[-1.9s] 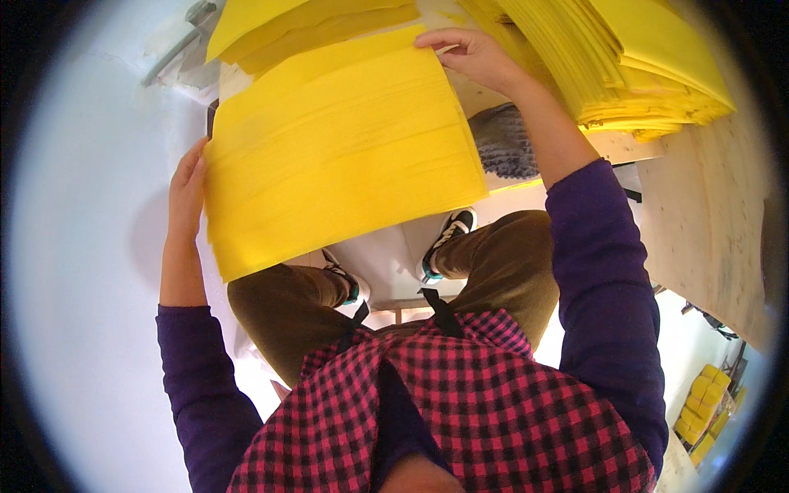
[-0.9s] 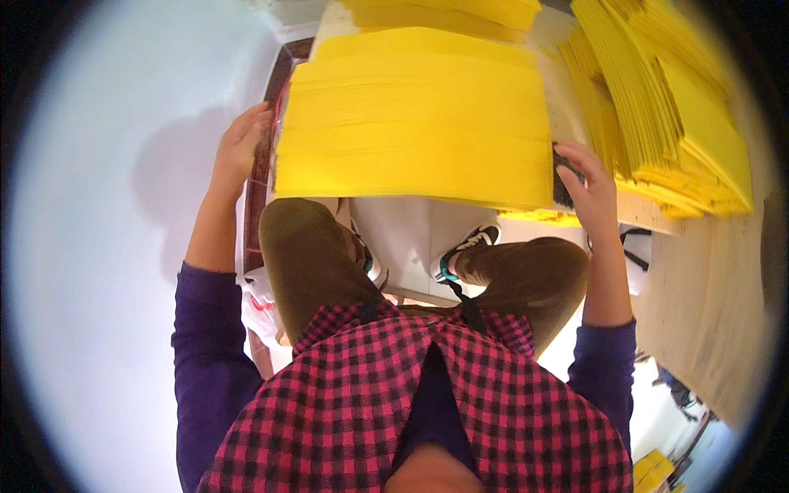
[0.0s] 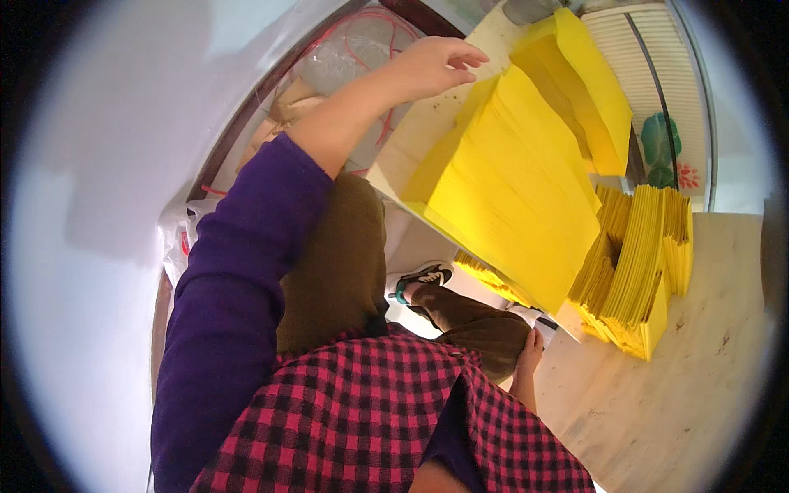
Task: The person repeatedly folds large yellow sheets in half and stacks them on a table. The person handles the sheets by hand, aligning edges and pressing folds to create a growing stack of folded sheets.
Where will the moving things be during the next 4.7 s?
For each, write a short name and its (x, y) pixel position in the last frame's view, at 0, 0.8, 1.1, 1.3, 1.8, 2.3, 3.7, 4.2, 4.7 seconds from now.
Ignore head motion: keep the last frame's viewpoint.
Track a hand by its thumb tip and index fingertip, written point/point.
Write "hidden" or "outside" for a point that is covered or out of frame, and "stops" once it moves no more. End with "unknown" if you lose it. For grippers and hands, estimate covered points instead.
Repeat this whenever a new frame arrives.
fanned bunch of yellow sheets: (515, 187) (522, 185) (523, 191) (534, 187) (511, 192) (511, 192) (550, 153) (521, 156) (510, 175)
left hand: (471, 77)/(484, 61) (495, 89)/(511, 87) (498, 90)/(515, 87) (507, 90)/(517, 84) (458, 74)/(491, 63) (376, 111)/(403, 78) (424, 130)/(459, 68) (471, 114)/(510, 99) (464, 122)/(508, 112)
right hand: (533, 331)/(533, 328) (535, 327)/(536, 325) (534, 328)/(535, 325) (534, 328)/(534, 325) (529, 328)/(532, 324) (526, 303)/(557, 290) (615, 249)/(616, 241) (592, 268)/(592, 258) (554, 280)/(558, 276)

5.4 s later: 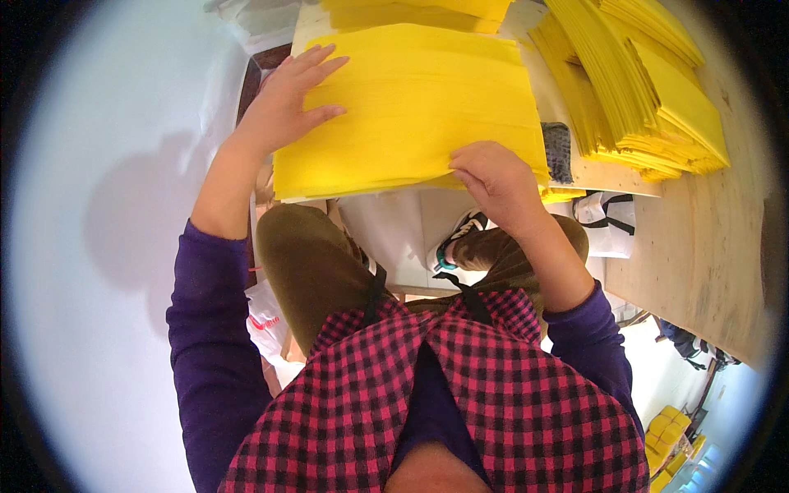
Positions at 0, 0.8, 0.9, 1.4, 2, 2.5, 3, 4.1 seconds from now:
fanned bunch of yellow sheets: (407, 108) (420, 109) (423, 109) (426, 96) (429, 87) (429, 66) (434, 54) (429, 23)
left hand: (334, 105)/(343, 59) (378, 113)/(392, 67) stops

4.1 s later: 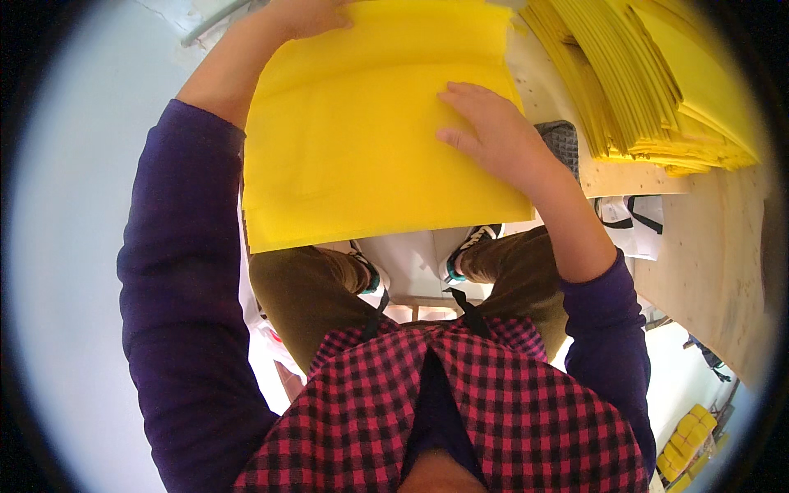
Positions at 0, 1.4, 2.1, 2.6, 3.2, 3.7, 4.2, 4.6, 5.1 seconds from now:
fanned bunch of yellow sheets: (394, 25) outside stops
bunch of yellow sheets: (382, 154) (382, 154) (367, 128) (366, 97) (368, 108) (362, 108) (400, 89) (395, 96) (336, 152)
left hand: (343, 21)/(331, 22) (231, 217)/(253, 196) (225, 251)/(239, 216) (236, 229)/(239, 205) (278, 145)/(258, 100) (277, 126)/(275, 121) (270, 99)/(270, 94) (259, 111)/(259, 104) (251, 238)/(241, 229)
right hand: (443, 133)/(448, 95) (451, 127)/(449, 91) (289, 210)/(278, 175) (285, 146)/(304, 144) (283, 130)/(290, 133) (287, 127)/(300, 123) (347, 267)/(343, 244) (346, 228)/(341, 198) (307, 268)/(307, 209)

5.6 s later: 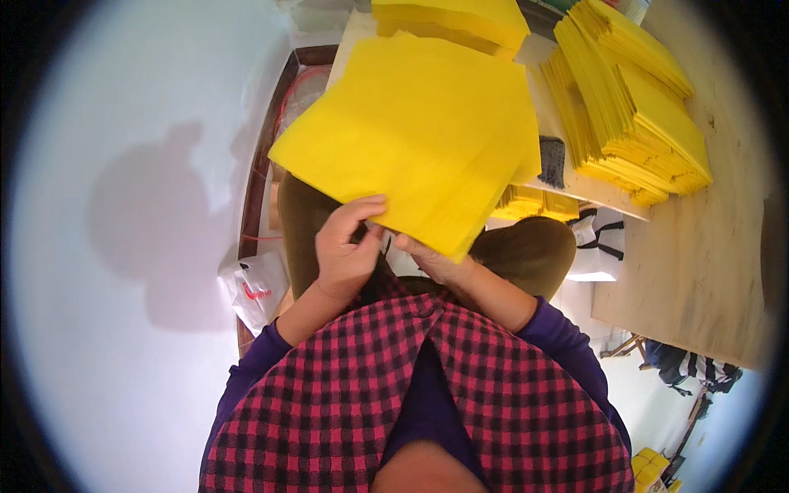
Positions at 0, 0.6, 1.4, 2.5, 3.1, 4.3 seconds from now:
bunch of yellow sheets: (404, 154) (445, 172) (475, 185) (503, 201) (510, 193) (434, 104)
left hand: (378, 224)/(379, 207) (469, 284)/(481, 233) (409, 171)/(421, 168) (414, 145)/(433, 150) (417, 122)/(425, 102) (341, 105)/(348, 101)
right hand: (394, 234)/(385, 200) (494, 222)/(479, 212) (556, 225)/(542, 209) (584, 263)/(575, 251) (630, 246)/(624, 225) (528, 109)/(523, 108)

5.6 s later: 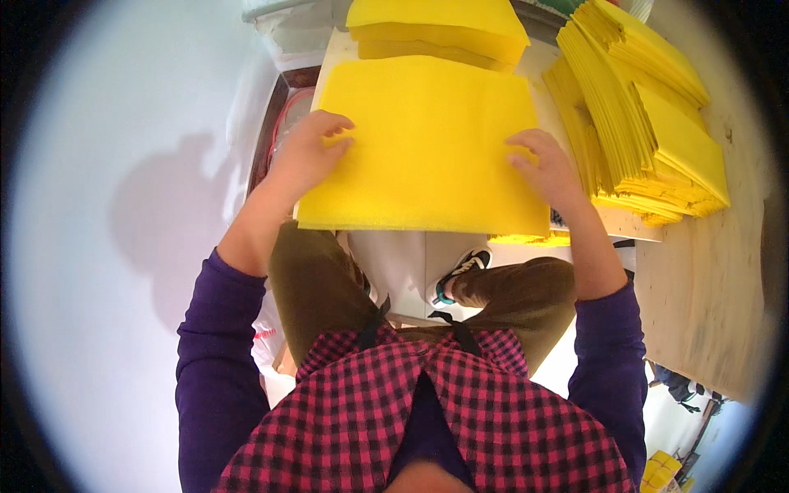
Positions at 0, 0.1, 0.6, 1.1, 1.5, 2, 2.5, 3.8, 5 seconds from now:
bunch of yellow sheets: (425, 145) (425, 143) (424, 147) (420, 148) (414, 149) (407, 145) (394, 150) (400, 153) (429, 141)
left hand: (339, 141)/(340, 124) (361, 141)/(362, 127) (356, 114)/(360, 97) (337, 78)/(331, 66) (325, 95)/(332, 99) (336, 103)/(327, 88) (298, 97)/(298, 93) (300, 90)/(307, 87) (298, 94)/(304, 91)
right hand: (517, 157)/(518, 142) (498, 160)/(499, 144) (495, 129)/(497, 113) (503, 113)/(505, 88) (529, 139)/(531, 108) (502, 134)/(500, 98) (381, 90)/(348, 73) (360, 85)/(359, 81) (435, 6)/(418, 7)

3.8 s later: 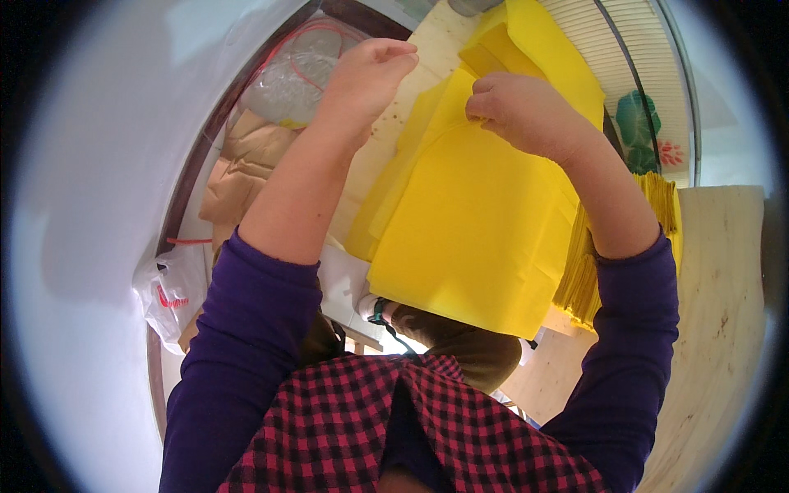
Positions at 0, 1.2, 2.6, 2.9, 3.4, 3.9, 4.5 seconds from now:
bunch of yellow sheets: (475, 222) (540, 266) (481, 231) (504, 230) (505, 204) (502, 209) (500, 209)
left hand: (413, 58)/(412, 56) (410, 63)/(411, 60) (419, 192)/(435, 160) (465, 161)/(486, 137) (446, 117)/(457, 106) (440, 127)/(440, 89) (419, 129)/(416, 72)
right hand: (483, 116)/(487, 112) (647, 182)/(638, 166) (541, 283)/(535, 269) (550, 285)/(547, 270) (553, 251)/(549, 239) (545, 254)/(542, 243) (542, 256)/(557, 243)

